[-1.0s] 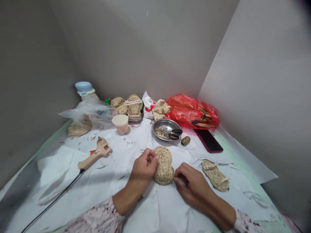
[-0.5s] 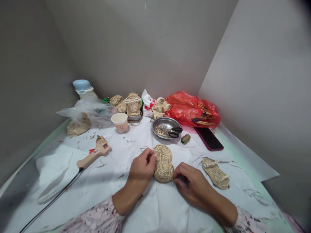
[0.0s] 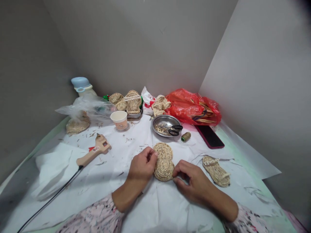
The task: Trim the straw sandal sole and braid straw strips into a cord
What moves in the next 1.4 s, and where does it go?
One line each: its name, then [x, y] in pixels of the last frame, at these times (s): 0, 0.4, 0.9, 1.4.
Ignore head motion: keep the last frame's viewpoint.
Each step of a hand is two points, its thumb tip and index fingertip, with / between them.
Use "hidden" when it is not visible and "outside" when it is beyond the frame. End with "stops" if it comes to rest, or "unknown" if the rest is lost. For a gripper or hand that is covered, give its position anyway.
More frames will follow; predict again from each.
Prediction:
right hand: [179, 181]/[176, 180] [179, 181]/[175, 180] [179, 179]/[176, 179] [203, 162]/[195, 158]

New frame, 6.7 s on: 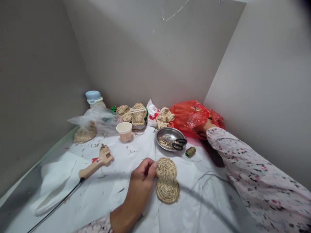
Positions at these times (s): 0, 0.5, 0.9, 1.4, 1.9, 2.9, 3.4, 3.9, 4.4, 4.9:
woven straw sandal sole: [167, 180] [167, 180] [167, 180] [167, 180] [167, 180] [165, 178] [142, 162] [146, 162] stops
pale straw husk strip: hidden hidden hidden [178, 164] [169, 179] [154, 156] [188, 189] [172, 178] [164, 200] [160, 186]
left hand: [157, 164]/[156, 173] [153, 161]/[153, 170] [151, 159]/[153, 160] [163, 170]/[167, 171] [174, 182]/[175, 178] [158, 168]/[158, 169] [180, 208]/[178, 216] [175, 185]/[174, 188] [171, 175]/[175, 179] [164, 170]/[165, 176]

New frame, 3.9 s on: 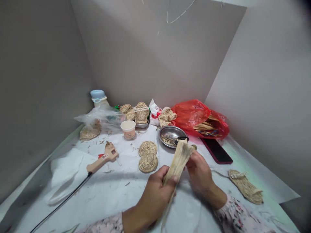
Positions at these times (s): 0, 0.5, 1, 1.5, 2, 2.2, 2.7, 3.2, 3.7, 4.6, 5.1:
pale straw husk strip: [175, 172] [168, 191] [164, 179] [165, 174] [172, 169] [175, 146] [177, 118] [178, 119] [190, 106] [174, 121] [178, 129]
pale straw husk strip: hidden hidden [185, 188] [179, 186] [174, 185] stops
left hand: [178, 178]/[177, 181] [175, 169]/[178, 173] [168, 164]/[168, 171] [169, 170]/[168, 169] [176, 169]/[173, 167] [185, 144]/[183, 142] [186, 114]/[184, 113] [181, 107]/[182, 110] [174, 126]/[175, 121] [182, 107]/[179, 110] [178, 103]/[178, 106]
right hand: [187, 152]/[180, 151] [177, 155]/[173, 161] [183, 151]/[179, 153] [187, 149]/[179, 148] [181, 151]/[182, 149] [185, 131]/[181, 131] [189, 106]/[183, 99] [189, 107]/[181, 105] [200, 90]/[196, 95] [186, 105]/[182, 103] [184, 107]/[180, 107]

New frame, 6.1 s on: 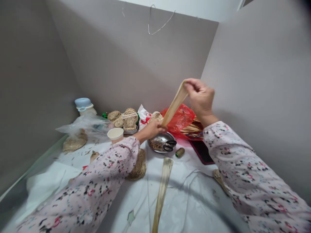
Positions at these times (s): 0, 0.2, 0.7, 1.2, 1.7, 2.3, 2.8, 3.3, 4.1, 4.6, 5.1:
pale straw husk strip: [174, 106] [172, 114] [163, 132] [152, 158] [150, 163] [146, 155] [154, 116] [154, 116] [142, 106] [151, 119] [151, 121]
pale straw husk strip: [162, 194] [162, 194] [162, 194] [169, 192] [172, 168] [161, 161] [163, 123] [164, 119] [154, 107] [165, 128] [166, 132]
left hand: [167, 131]/[168, 130] [167, 122]/[168, 112] [173, 122]/[172, 122] [160, 129]/[159, 132] [169, 142]/[164, 143] [163, 135]/[158, 138] [170, 104]/[166, 104] [169, 105]/[164, 105] [154, 89]/[149, 90] [165, 107]/[160, 106] [165, 107]/[161, 105]
right hand: [189, 85]/[184, 82] [180, 94]/[175, 94] [168, 108]/[167, 102] [166, 169]/[165, 162] [168, 140]/[167, 141] [164, 138]/[162, 135] [163, 110]/[163, 111] [163, 117]/[161, 114] [164, 140]/[162, 138] [167, 112]/[167, 111] [162, 120]/[161, 117]

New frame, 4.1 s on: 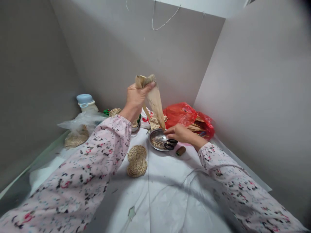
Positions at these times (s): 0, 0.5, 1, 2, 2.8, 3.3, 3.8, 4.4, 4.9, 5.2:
pale straw husk strip: [143, 102] [152, 117] [152, 118] [153, 159] [151, 171] [144, 154] [147, 152] [143, 152] [151, 157] [150, 159]
pale straw husk strip: [156, 104] [166, 125] [168, 129] [166, 180] [162, 182] [143, 158] [148, 157] [144, 156] [152, 162] [151, 162]
black-handled scissors: [168, 144] [168, 144] [168, 144] hidden hidden [168, 143] [169, 141] [173, 140] [169, 137] [174, 134]
left hand: [156, 85]/[151, 86] [167, 104]/[161, 104] [167, 104]/[162, 102] [179, 140]/[176, 136] [174, 150]/[174, 147] [162, 137]/[161, 139] [164, 144]/[164, 141] [161, 138]/[160, 138] [169, 150]/[170, 147] [171, 147]/[168, 133]
right hand: [164, 137]/[163, 135] [169, 109]/[168, 108] [163, 117]/[163, 115] [176, 128]/[170, 130] [169, 137]/[169, 142] [168, 144]/[167, 141] [171, 143]/[168, 140] [174, 141]/[172, 135] [166, 140]/[166, 130] [171, 138]/[172, 131]

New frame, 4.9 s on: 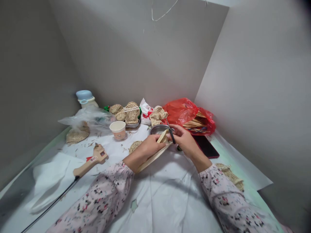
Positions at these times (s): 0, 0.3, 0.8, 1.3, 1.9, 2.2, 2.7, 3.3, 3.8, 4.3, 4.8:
pale straw husk strip: [153, 153] [151, 155] [142, 170] [139, 175] [143, 167] [143, 167] [143, 168] [144, 166] stops
pale straw husk strip: [154, 157] [153, 157] [139, 179] [149, 172] [144, 175] [143, 175] [145, 174] [142, 176] [143, 177] [143, 180] [143, 184]
black-handled scissors: [171, 133] [175, 130] [176, 130] [173, 133] [176, 139] [176, 139] [176, 140] stops
left hand: [170, 146]/[171, 143] [173, 143]/[169, 129] [169, 143]/[163, 140] [169, 140]/[163, 140] [160, 135]/[157, 136] [161, 136]/[159, 137] [162, 136]/[162, 137] [160, 133]/[161, 136] [160, 135]/[160, 139] unknown
right hand: [167, 136]/[167, 127] [172, 134]/[173, 128] [172, 133]/[174, 127] [170, 137]/[170, 131] [176, 144]/[173, 139] [177, 146]/[174, 140] [177, 146]/[173, 140] [177, 145]/[172, 140] [177, 147]/[172, 142] [175, 146]/[170, 140] [174, 146]/[171, 140]

